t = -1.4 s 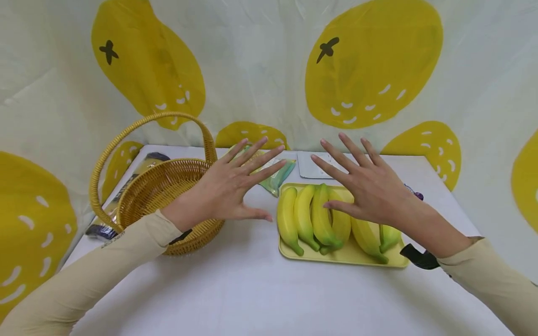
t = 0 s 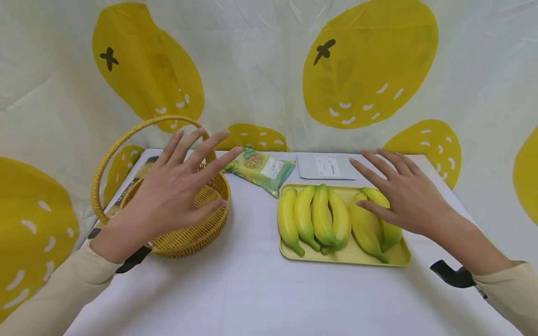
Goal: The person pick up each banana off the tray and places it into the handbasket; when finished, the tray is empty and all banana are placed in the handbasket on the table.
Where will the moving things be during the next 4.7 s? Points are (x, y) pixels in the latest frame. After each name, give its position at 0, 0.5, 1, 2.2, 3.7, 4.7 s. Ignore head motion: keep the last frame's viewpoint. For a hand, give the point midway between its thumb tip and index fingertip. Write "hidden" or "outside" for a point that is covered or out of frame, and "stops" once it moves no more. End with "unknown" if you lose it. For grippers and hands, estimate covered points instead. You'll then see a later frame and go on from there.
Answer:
yellow banana: (383, 207) (383, 207) (383, 207) (385, 208) (385, 195) (329, 170)
left hand: (238, 175) (200, 167) (126, 144) (103, 175) (101, 179) (103, 181)
right hand: (362, 183) (378, 190) (385, 199) (382, 206) (384, 189) (327, 165)

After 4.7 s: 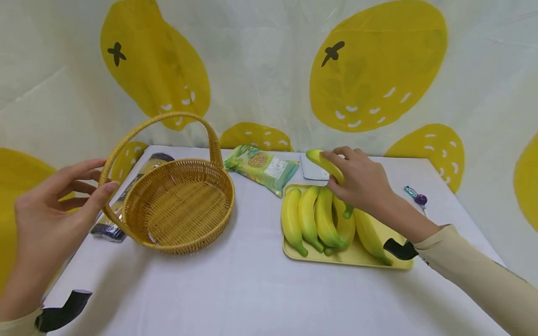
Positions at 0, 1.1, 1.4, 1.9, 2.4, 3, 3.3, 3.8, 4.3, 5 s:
yellow banana: (335, 172) (247, 166) (230, 169) (203, 169) (186, 172) (196, 187) stops
right hand: (332, 167) (244, 161) (225, 164) (195, 168) (179, 172) (182, 177) (183, 180) (196, 189) (238, 185) (309, 181)

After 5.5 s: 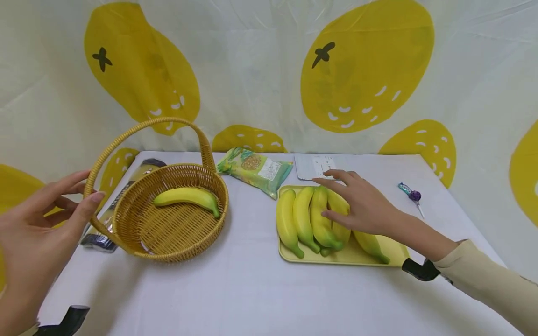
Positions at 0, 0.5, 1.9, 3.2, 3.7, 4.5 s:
yellow banana: (365, 237) (365, 237) (364, 221) (350, 199) (333, 189) (294, 181)
right hand: (325, 197) (351, 206) (365, 216) (354, 197) (337, 188) (298, 182)

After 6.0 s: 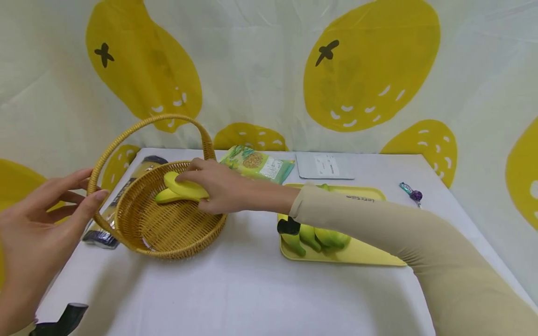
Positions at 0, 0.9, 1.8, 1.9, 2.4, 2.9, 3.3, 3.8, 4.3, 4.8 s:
yellow banana: (190, 189) (161, 221) (163, 238) (172, 239) stops
yellow banana: (341, 238) (341, 238) (341, 238) (341, 238) (341, 238) (341, 238) (341, 238) (341, 238) (341, 238) (347, 216)
right hand: (194, 192) (159, 223) (157, 222) (164, 218) (220, 200) (247, 189) (273, 179) (305, 180) (329, 189) (341, 202)

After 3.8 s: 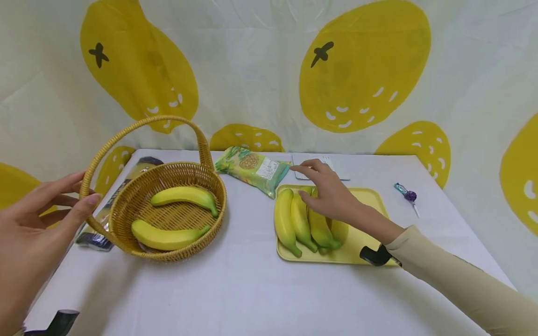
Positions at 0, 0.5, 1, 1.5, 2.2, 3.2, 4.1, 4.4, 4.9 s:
yellow banana: (340, 227) (340, 227) (340, 213) (342, 217) (347, 213) (351, 201) (321, 193) (309, 189) (280, 184)
right hand: (300, 180) (324, 189) (337, 202) (340, 209) (347, 207) (349, 195) (320, 187) (307, 184) (280, 180)

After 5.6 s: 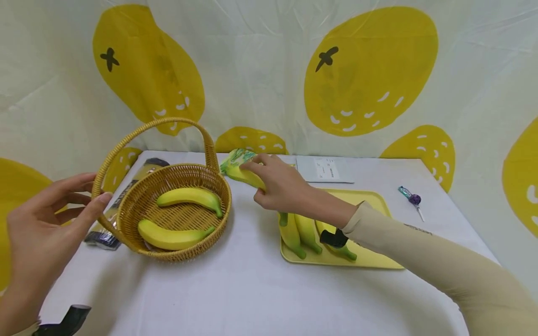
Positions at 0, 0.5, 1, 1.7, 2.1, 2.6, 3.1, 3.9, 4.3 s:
yellow banana: (260, 183) (230, 186) (208, 188) (187, 197) (187, 206) stops
right hand: (256, 180) (222, 183) (199, 185) (178, 195) (177, 203) (194, 193) (231, 188) (277, 196) (299, 198)

